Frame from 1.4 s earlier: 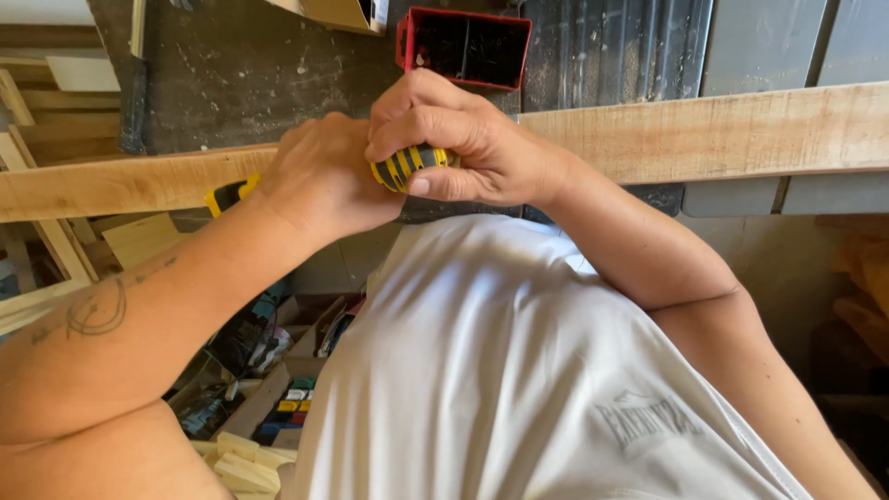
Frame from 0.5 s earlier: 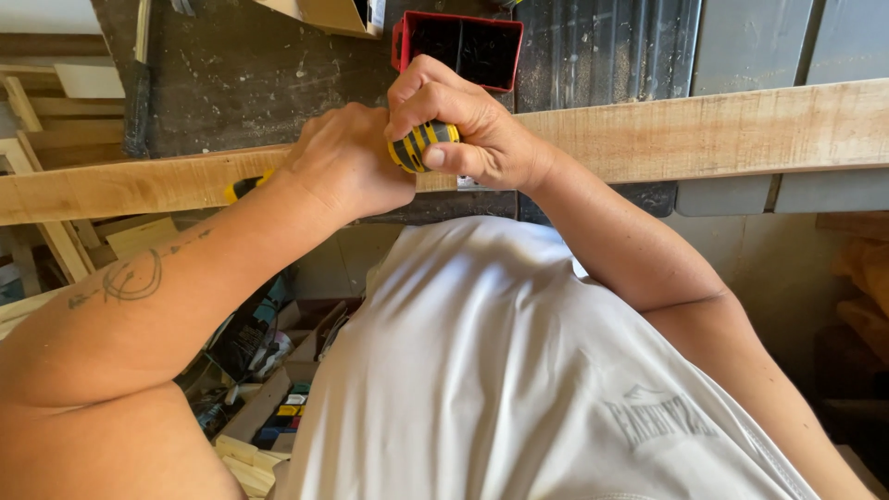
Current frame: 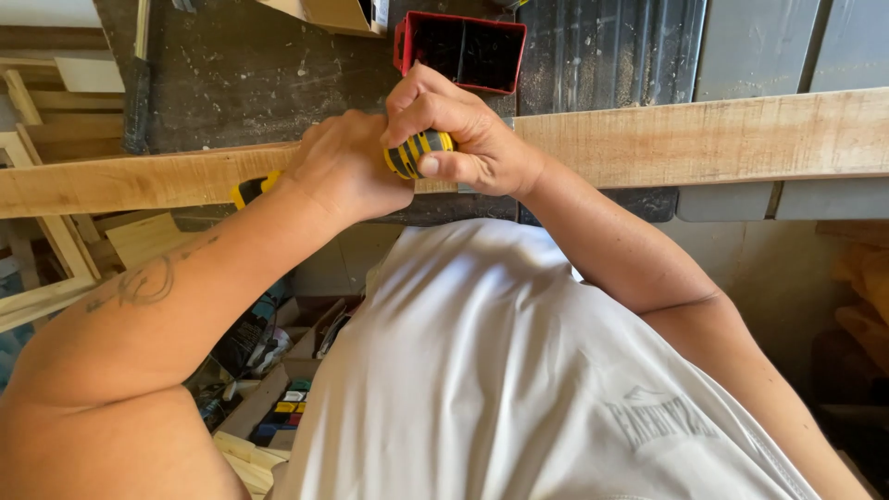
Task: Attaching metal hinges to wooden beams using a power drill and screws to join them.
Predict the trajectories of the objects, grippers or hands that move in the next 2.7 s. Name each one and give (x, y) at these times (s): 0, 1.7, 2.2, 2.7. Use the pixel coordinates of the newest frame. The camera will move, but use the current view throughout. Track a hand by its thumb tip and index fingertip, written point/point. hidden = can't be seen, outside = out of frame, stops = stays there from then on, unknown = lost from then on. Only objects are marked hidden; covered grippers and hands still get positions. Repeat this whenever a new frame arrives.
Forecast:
long hinge-joined wooden beam: (451, 181) (488, 178) (482, 197) (496, 213)
right hand: (428, 159)/(387, 143) (573, 202)/(565, 137) (533, 205)/(561, 193) (577, 227)/(585, 208)

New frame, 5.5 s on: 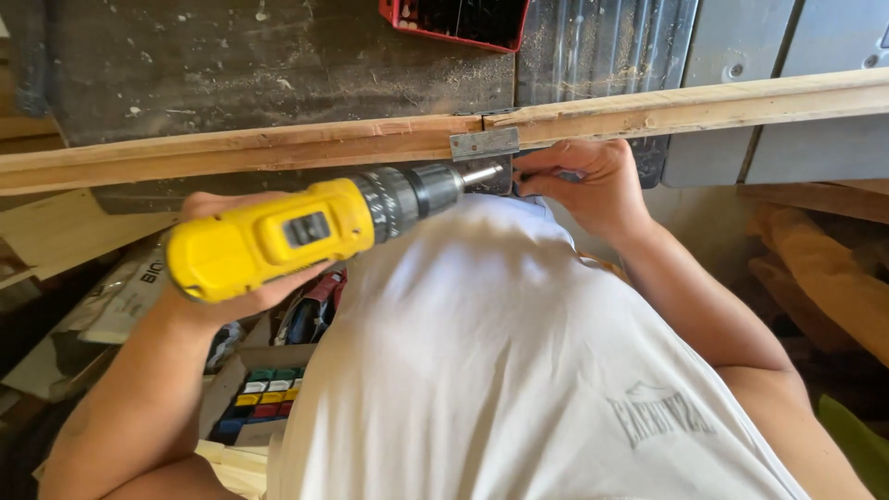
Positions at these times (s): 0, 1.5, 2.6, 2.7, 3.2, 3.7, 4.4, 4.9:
yellow cordless drill: (285, 233) (457, 155) (482, 169) (477, 165) (476, 154) (448, 167) (253, 236) (282, 224)
black screw: (517, 176) hidden hidden hidden hidden hidden (493, 139) (493, 139)
left hand: (334, 260)/(311, 238) (426, 192)/(385, 201) (480, 194)/(436, 196) (481, 190)/(439, 188) (477, 185)/(433, 190) (441, 191)/(424, 192) (294, 259)/(281, 274) (324, 255)/(321, 222)
right hand: (519, 184)/(518, 166) (484, 126)/(479, 132) (517, 251)/(474, 226) (516, 245)/(474, 221) (513, 223)/(471, 206) (585, 81)/(494, 66) outside (488, 94)/(476, 90)

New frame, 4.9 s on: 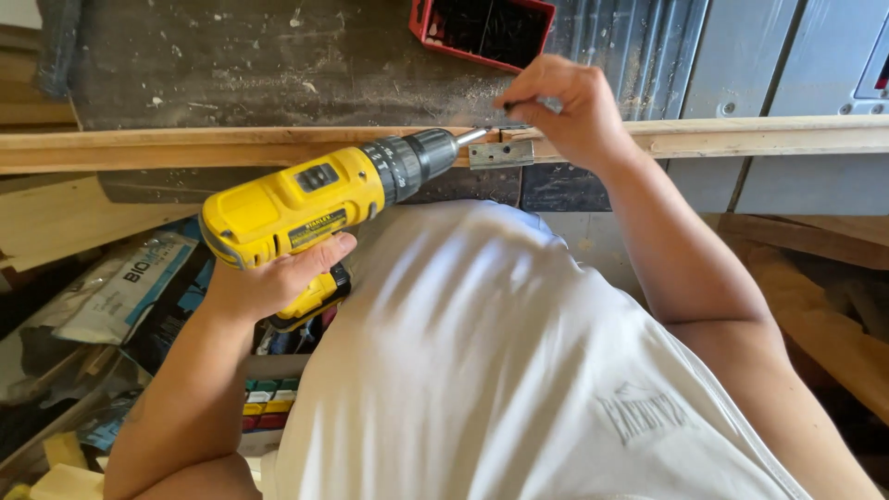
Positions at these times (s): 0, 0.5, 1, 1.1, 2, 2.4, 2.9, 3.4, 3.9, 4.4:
yellow cordless drill: (308, 206) (327, 201) (425, 185) (451, 179) (534, 172) (536, 174) (534, 171) (515, 177) (519, 164) (460, 190)
black screw: (508, 107) (515, 128) (511, 155) hidden hidden hidden hidden hidden hidden hidden
left hand: (346, 239)/(345, 207) (362, 236)/(365, 205) (419, 216)/(380, 227) (426, 208)/(400, 212) (498, 199)/(471, 185) (484, 199)/(466, 185) (498, 198)/(470, 176) (492, 205)/(460, 181) (507, 200)/(474, 174) (443, 218)/(425, 212)
right hand: (510, 102)/(501, 96) (519, 122)/(510, 120) (511, 152)/(508, 152) (512, 151)/(510, 150) (601, 242)/(539, 215) (602, 244)/(546, 224) (613, 245)/(544, 228) (609, 247)/(529, 236) (602, 233)/(533, 218) (619, 79)/(563, 57)

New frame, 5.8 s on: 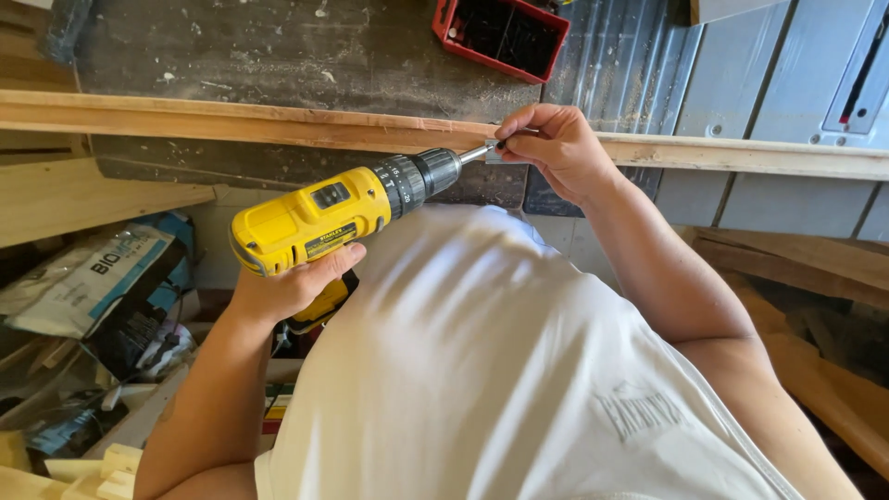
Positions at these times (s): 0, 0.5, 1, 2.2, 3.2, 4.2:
yellow cordless drill: (326, 218) (348, 213) (414, 170) (507, 139) (516, 144) (438, 176)
left hand: (358, 247)/(351, 235) (379, 242)/(373, 208) (409, 208)/(398, 202) (464, 165)/(453, 171) (482, 163)/(467, 161) (403, 221)/(393, 203)
right hand: (508, 145)/(505, 133) (511, 140)/(507, 131) (509, 134)/(497, 121) (510, 120)/(506, 121) (588, 195)/(548, 131) (565, 152)/(528, 171)

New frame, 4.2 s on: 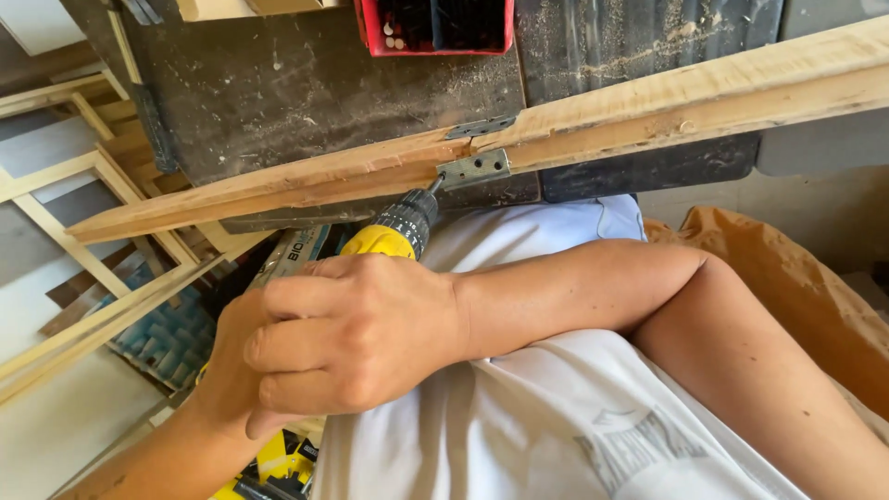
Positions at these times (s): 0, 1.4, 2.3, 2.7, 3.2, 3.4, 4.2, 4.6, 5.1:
yellow cordless drill: (382, 244) (120, 298) (50, 175) (48, 186) (43, 230) stops
long hinge-joined wooden beam: (475, 150) (445, 170) (485, 143) (493, 141) (474, 154) (477, 154) (472, 167) (473, 164) (449, 197)
left hand: (343, 312)/(342, 286) (269, 263)/(260, 280) (239, 67)/(217, 65) (231, 72)/(196, 62) (325, 188)/(319, 164) (325, 189)/(320, 167) (305, 211)/(321, 179) (302, 207)/(323, 173) (304, 202)/(322, 184)
right hand: (249, 418)/(279, 390) (496, 196)/(491, 123) (552, 153)/(548, 102) (587, 136)/(595, 91) (611, 133)/(611, 95) (614, 130)/(614, 91) (602, 145)/(625, 94) (600, 146)/(620, 99) (706, 130)/(716, 120)

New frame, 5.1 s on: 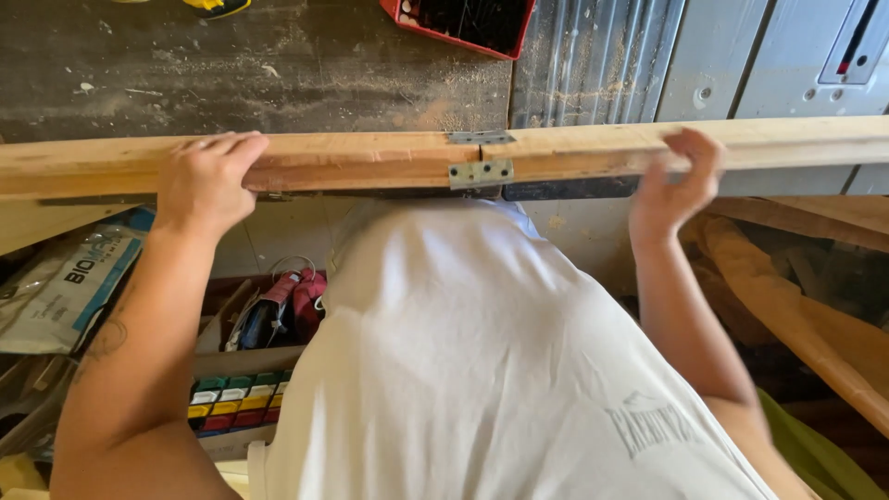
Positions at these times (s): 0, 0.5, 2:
long hinge-joined wooden beam: (479, 158) (494, 177) (483, 161)
left hand: (233, 162)/(268, 143) (245, 201)/(278, 178) (429, 183)/(446, 156)
right hand: (649, 144)/(661, 135) (760, 189)/(697, 174) (527, 172)/(522, 144)

